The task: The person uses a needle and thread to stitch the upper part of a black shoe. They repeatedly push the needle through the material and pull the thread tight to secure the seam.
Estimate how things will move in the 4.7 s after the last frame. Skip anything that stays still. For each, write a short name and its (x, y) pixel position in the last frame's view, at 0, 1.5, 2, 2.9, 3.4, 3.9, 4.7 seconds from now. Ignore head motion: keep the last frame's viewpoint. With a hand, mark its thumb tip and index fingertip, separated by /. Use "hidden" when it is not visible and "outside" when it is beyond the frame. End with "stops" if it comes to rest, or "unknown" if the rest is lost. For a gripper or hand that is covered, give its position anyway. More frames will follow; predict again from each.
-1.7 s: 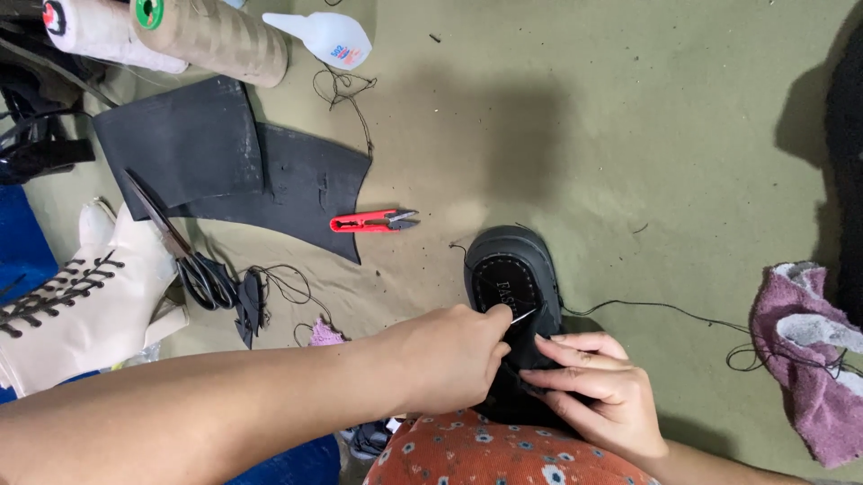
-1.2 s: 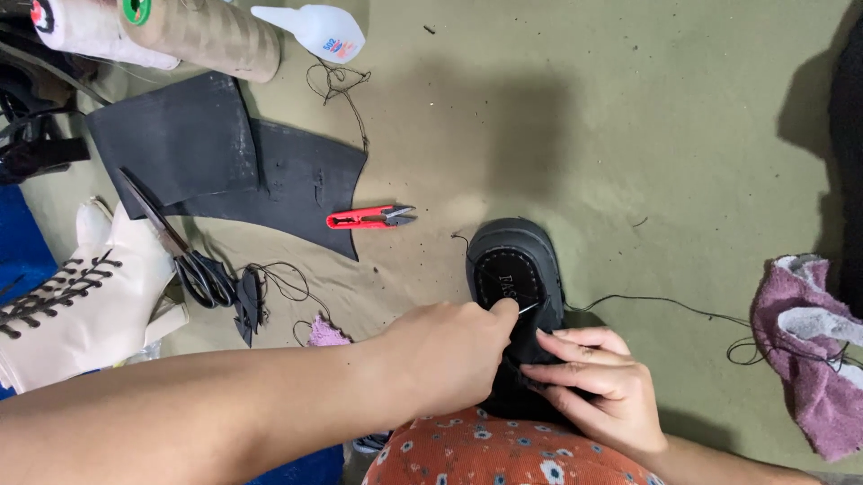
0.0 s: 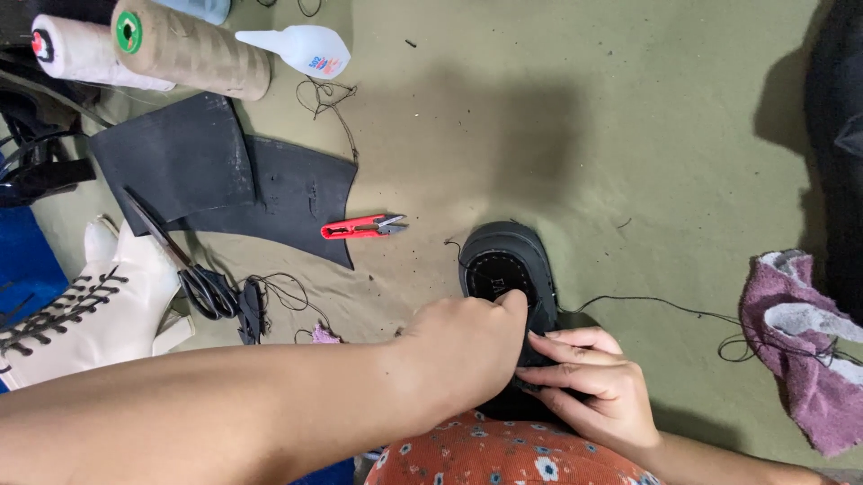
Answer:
black platform sandal: (526, 337) (510, 395) (520, 382) (507, 390) (507, 364) (503, 367) (498, 368)
wooden-handled stitching awl: hidden (433, 379) (445, 375) (446, 328) (433, 302) stops
long black stitching thread: (658, 299) (658, 299) (658, 299) (658, 299) (592, 241) (592, 181) (561, 250)
left hand: (487, 337)/(497, 325) (428, 397)/(416, 373) (440, 393)/(433, 365) (440, 350)/(428, 327) (433, 320)/(423, 307) stops
right hand: (539, 384)/(524, 372) (487, 406)/(497, 358) (500, 393)/(507, 350) outside (553, 317)/(547, 286) (618, 223)/(592, 241) (513, 288)/(519, 279)

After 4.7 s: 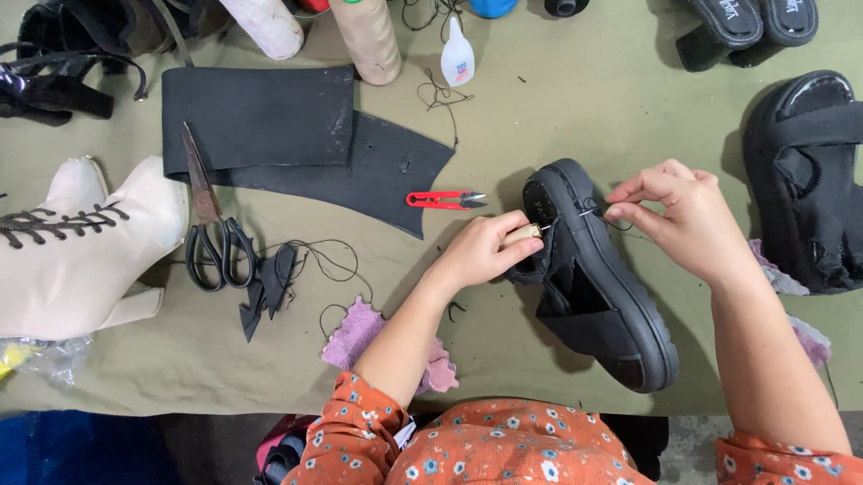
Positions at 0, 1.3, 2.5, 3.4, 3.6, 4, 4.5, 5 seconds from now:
black platform sandal: (595, 276) (598, 276) (603, 283) (610, 300) (613, 299) stops
wooden-handled stitching awl: (535, 230) (536, 230) (550, 233) (552, 250) (553, 250) (551, 249) (558, 250) (558, 249)
long black stitching thread: (615, 216) (613, 223) (617, 235) (618, 225) (631, 259) (616, 234) (665, 247) (677, 180)
left hand: (537, 242)/(515, 244) (539, 244)/(522, 244) (547, 248)/(544, 224) (555, 259)/(549, 233) (555, 259)/(550, 233) stops
right hand: (612, 210)/(614, 206) (631, 227)/(611, 206) (579, 274)/(607, 249) (628, 265)/(613, 242) (636, 257)/(650, 278) (621, 261)/(609, 262) (670, 225)/(667, 237) (740, 140)/(732, 152)

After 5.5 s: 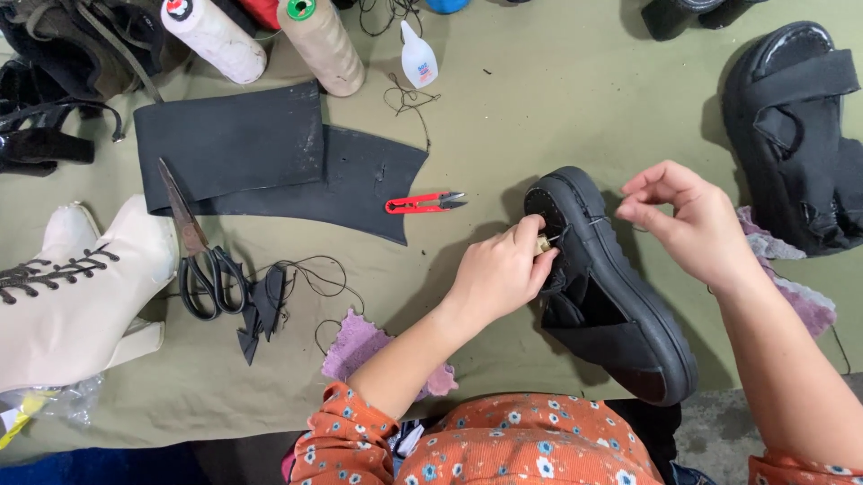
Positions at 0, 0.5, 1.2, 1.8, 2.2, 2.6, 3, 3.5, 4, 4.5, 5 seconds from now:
wooden-handled stitching awl: (543, 244) (543, 244) (545, 244) (546, 247) (553, 257) (563, 255) (557, 263) (554, 260) (556, 262) (554, 265) (541, 276)
long black stitching thread: (628, 216) (647, 220) (615, 222) (612, 225) (608, 226) (646, 234) (686, 242) (686, 242) (686, 242) (690, 243) (593, 242)
left hand: (547, 251)/(535, 228) (547, 252)/(535, 228) (548, 253)/(537, 227) (554, 257)/(538, 233) (567, 263)/(548, 252) (575, 264)/(553, 236) (564, 276)/(544, 230) (558, 275)/(548, 232) (577, 279)/(548, 227) (554, 266)/(557, 224) (534, 280)/(547, 232)
right hand: (620, 210)/(630, 201) (640, 187)/(664, 162) (624, 215)/(635, 178) (618, 228)/(628, 195) (631, 236)/(618, 236) (611, 278)/(620, 235) (599, 291)/(616, 242) (594, 288)/(614, 242) (600, 285)/(617, 246) (597, 282)/(623, 243) (604, 275)/(636, 241)

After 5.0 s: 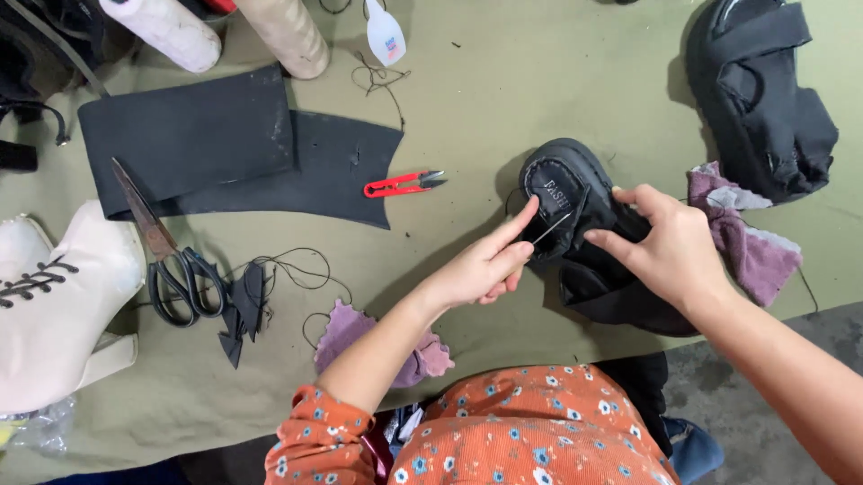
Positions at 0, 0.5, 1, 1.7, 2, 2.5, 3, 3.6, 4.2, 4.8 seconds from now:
black platform sandal: (607, 248) (623, 248) (632, 241) (640, 243) (641, 243) (643, 244) (643, 245) (634, 247) (623, 240) (629, 237)
wooden-handled stitching awl: (530, 245) (534, 238) (548, 231) (550, 217) (550, 215) (549, 221) (547, 227) (468, 197) (546, 212) (562, 201)
long black stitching thread: (577, 209) (578, 203) (590, 192) (592, 199) (593, 204) (593, 212) (594, 217) (537, 197) (630, 196) (693, 193)
left hand: (525, 249)/(532, 201) (539, 244)/(520, 187) (559, 237)/(532, 173) (552, 227)/(549, 157) (549, 222)/(566, 157) (546, 226)/(568, 165) (546, 235)/(562, 170) (494, 194)/(502, 151) (566, 221)/(551, 200) (589, 208)/(582, 207)
right hand: (591, 239)/(619, 203) (607, 241)/(629, 173) (624, 238)/(624, 184) (632, 245)/(629, 192) (633, 247)/(631, 196) (635, 250)/(635, 198) (635, 252)/(637, 199) (639, 254)/(645, 180) (629, 244)/(672, 151) (635, 255)/(677, 170)

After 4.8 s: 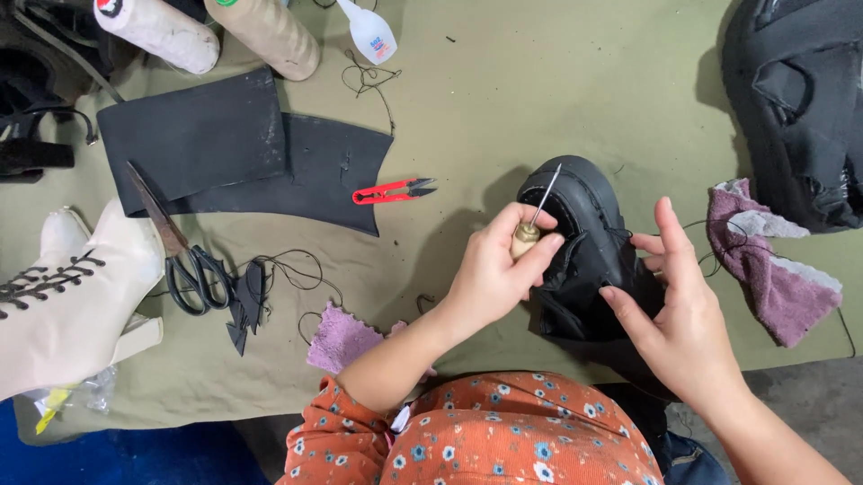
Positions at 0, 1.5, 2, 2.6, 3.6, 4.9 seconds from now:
black platform sandal: (600, 276) (611, 285) (596, 289) (597, 293) (592, 291) (583, 285)
wooden-handled stitching awl: (527, 233) (499, 266) (493, 233) (498, 231) (499, 223) (428, 209)
long black stitching thread: (688, 226) (716, 234) (700, 233) (699, 237) (698, 238) (479, 241)
left hand: (555, 244)/(550, 241) (534, 281)/(532, 283) (524, 262)/(517, 267) (530, 266)/(513, 272) (524, 263)/(509, 267) (460, 230)/(456, 236)
right hand: (610, 294)/(666, 203) (594, 320)/(668, 231) (593, 327)/(656, 236) (592, 327)/(646, 245) (595, 324)/(645, 240) (599, 315)/(618, 248)

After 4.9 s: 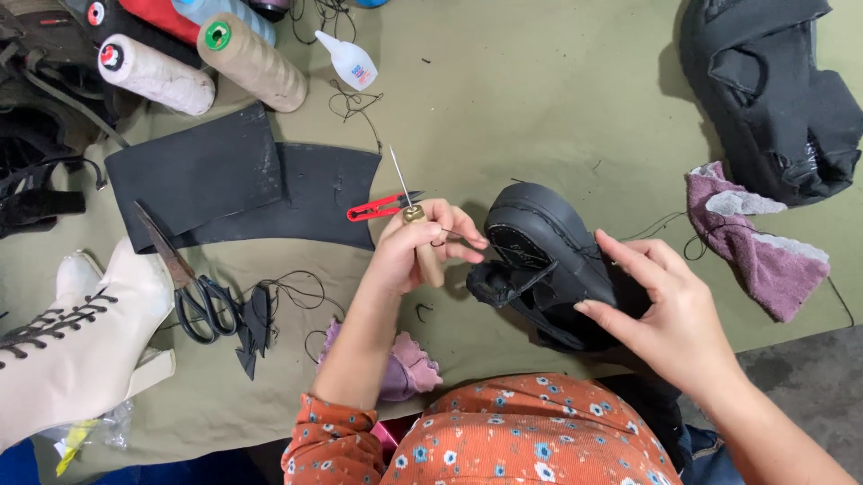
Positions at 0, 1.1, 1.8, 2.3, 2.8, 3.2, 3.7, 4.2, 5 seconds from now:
black platform sandal: (569, 276) (577, 279) (550, 274) (556, 271) (586, 268) (607, 271) (603, 269) (609, 275) (597, 285)
wooden-handled stitching awl: (414, 217) (394, 236) (471, 307) (517, 325) (513, 260) (537, 256) (541, 258) (544, 254) (477, 266)
long black stitching thread: (465, 242) (579, 232) (577, 232) (592, 220) (643, 217) (660, 229) (675, 255) (699, 262) (665, 256)
left hand: (446, 233)/(443, 239) (420, 228)/(420, 240) (505, 314)/(501, 325) (544, 328)/(539, 332) (544, 261)/(541, 270) (562, 255)/(557, 263) (560, 255)/(555, 260) (565, 252)/(557, 263) (503, 260)/(504, 273)
right hand: (587, 303)/(598, 237) (583, 243)/(577, 237) (601, 236)/(598, 244) (626, 224)/(616, 226) (679, 215)/(673, 228) (726, 244)/(716, 257) (795, 300)/(782, 316) (804, 330)/(791, 326) (821, 287)/(827, 272)

